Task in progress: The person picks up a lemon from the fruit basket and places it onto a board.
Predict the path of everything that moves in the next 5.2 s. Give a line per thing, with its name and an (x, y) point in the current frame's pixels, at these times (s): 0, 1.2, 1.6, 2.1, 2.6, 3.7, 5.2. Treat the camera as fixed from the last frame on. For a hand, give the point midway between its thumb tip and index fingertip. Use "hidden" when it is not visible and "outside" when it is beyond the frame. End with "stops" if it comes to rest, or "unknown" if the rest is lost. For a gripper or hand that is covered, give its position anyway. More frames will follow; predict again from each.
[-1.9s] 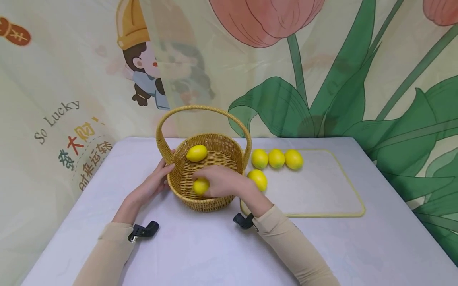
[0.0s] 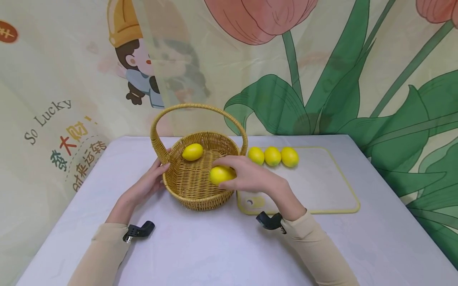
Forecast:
yellow lemon: (222, 176) (262, 164) (271, 164) (274, 173) (273, 174) (269, 174) (269, 174)
right hand: (214, 176) (256, 165) (267, 164) (267, 170) (267, 172) (267, 169) (244, 169)

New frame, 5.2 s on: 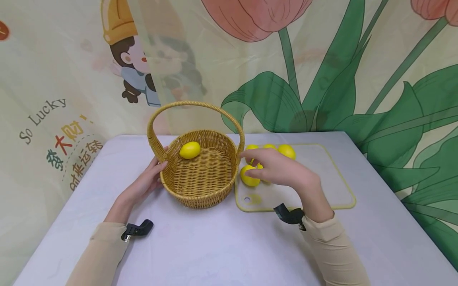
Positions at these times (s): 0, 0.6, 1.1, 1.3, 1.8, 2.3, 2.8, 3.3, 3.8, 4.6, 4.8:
yellow lemon: (190, 150) (190, 150) (190, 150) (190, 150) (190, 150) (190, 150) (190, 150) (189, 150) (189, 150) (181, 164) (181, 168)
right hand: (241, 166) (224, 170) (210, 168) (206, 166) (201, 161) (192, 154) (188, 151) (189, 149) (187, 149) (179, 161) (178, 167)

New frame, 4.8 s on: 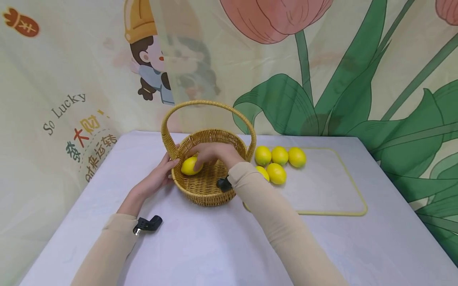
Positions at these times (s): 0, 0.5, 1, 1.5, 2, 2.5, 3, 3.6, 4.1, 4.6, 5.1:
yellow lemon: (191, 166) (192, 172) (199, 175) (203, 171) (209, 167) (208, 166) (215, 166) (231, 165) (243, 171) (263, 174) (280, 174)
right hand: (188, 164) (187, 171) (194, 176) (198, 172) (205, 170) (205, 168) (209, 170) (226, 168) (237, 174) (259, 176) (276, 177)

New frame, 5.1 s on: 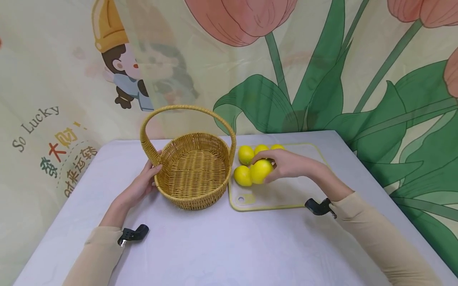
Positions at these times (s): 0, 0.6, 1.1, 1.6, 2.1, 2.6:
yellow lemon: (261, 171) (278, 181) (282, 180) (282, 177) (282, 174) (280, 171)
right hand: (258, 175) (274, 183) (277, 182) (279, 176) (280, 172) (280, 169)

